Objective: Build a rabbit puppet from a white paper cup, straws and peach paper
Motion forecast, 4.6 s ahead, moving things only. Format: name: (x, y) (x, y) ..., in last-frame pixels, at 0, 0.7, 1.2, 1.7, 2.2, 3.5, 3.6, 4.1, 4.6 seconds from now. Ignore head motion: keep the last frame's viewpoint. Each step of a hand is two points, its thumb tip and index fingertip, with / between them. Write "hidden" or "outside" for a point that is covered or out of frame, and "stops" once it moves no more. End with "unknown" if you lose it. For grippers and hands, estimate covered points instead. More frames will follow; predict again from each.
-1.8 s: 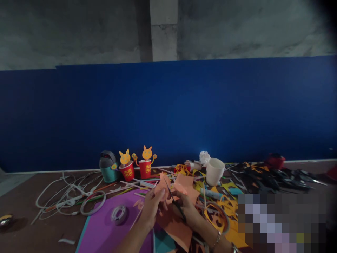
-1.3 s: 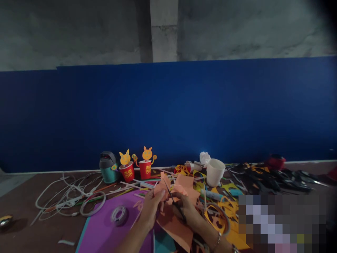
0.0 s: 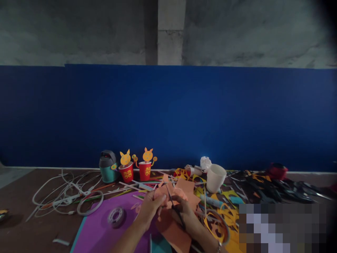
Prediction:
left hand: (166, 194)/(165, 204) (164, 192)/(163, 202) (165, 193)/(163, 202) (165, 193)/(163, 201) (165, 193)/(163, 203) (165, 194)/(163, 202) (165, 194)/(163, 203) (164, 191)/(162, 201) (161, 189)/(160, 194)
right hand: (169, 212)/(169, 201) (171, 208)/(168, 202) (170, 210)/(168, 202) (170, 209)/(169, 201) (170, 209)/(170, 201) (169, 209)/(167, 201) (169, 211)/(167, 202) (168, 207)/(170, 198) (168, 206)/(174, 188)

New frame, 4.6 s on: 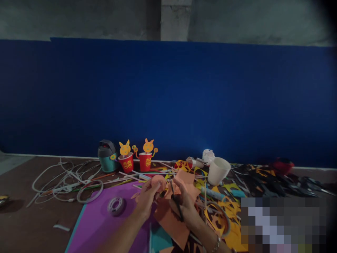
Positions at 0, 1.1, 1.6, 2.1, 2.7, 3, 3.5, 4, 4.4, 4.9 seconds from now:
left hand: (162, 181)/(160, 186) (166, 183)/(164, 183) (168, 184)/(165, 185) (168, 185)/(166, 184) (167, 184)/(165, 186) stops
right hand: (168, 199)/(175, 180) (168, 203)/(169, 184) (169, 204)/(168, 185) (170, 205)/(168, 186) (169, 203)/(168, 187) (170, 205)/(168, 189) (168, 204)/(167, 189) stops

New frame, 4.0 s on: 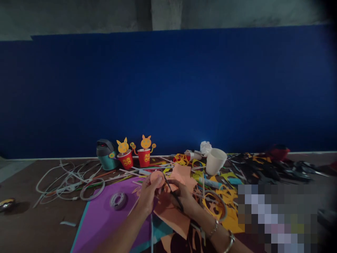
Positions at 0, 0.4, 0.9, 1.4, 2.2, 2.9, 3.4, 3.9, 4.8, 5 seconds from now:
black-handled scissors: (172, 193) (172, 192) (172, 192) (171, 193) (172, 193) (172, 193) (172, 192) (181, 183) stops
small peach paper cutout: (157, 179) (157, 179) (157, 179) (157, 179) (157, 179) (156, 179) (154, 177) (164, 184) (139, 194) (133, 197)
left hand: (162, 177)/(162, 180) (163, 178)/(163, 180) (162, 177)/(163, 181) (161, 176)/(162, 179) (163, 177)/(162, 179) (162, 178)/(161, 181) (162, 178)/(158, 184) (170, 189)/(169, 185) (158, 200)/(157, 199) (171, 215)/(172, 210)
right hand: (166, 196)/(166, 184) (166, 196)/(166, 183) (167, 196)/(165, 184) (166, 197)/(165, 185) (169, 199)/(165, 185) (168, 200)/(165, 189) (169, 197)/(165, 188) (173, 183)/(176, 172) (177, 178)/(180, 179) (176, 181)/(178, 178)

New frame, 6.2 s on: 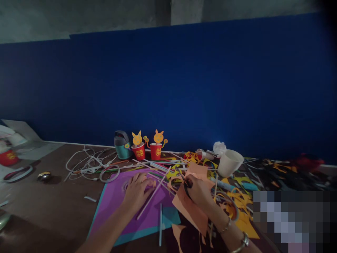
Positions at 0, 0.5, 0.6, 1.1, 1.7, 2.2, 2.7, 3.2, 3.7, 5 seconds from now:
black-handled scissors: (186, 183) (186, 184) (186, 183) (202, 168) (204, 169) hidden hidden hidden (196, 177) (178, 196)
large peach paper sheet: (192, 202) (192, 202) (192, 202) (192, 199) (197, 198) (202, 208) stops
white paper cup: (233, 156) (233, 156) (233, 156) (233, 156) (233, 156) (233, 156) (234, 160) (233, 159) (228, 124) (156, 181)
left hand: (152, 187)/(154, 184) (147, 183)/(150, 182) (149, 185)/(152, 185) (164, 191)/(166, 189) (188, 187)/(191, 182) (222, 162)/(228, 155) (228, 159)/(229, 163) (227, 158)/(228, 162) (219, 130)/(219, 128) (153, 184)/(157, 175)
right hand: (186, 182)/(185, 183) (186, 182)/(185, 182) (186, 183)/(185, 183) (202, 172)/(201, 169) (207, 172)/(206, 165) (194, 181)/(190, 178) (194, 183)/(189, 178) (194, 184)/(191, 180) (196, 178)/(196, 178) (171, 197)/(170, 194)

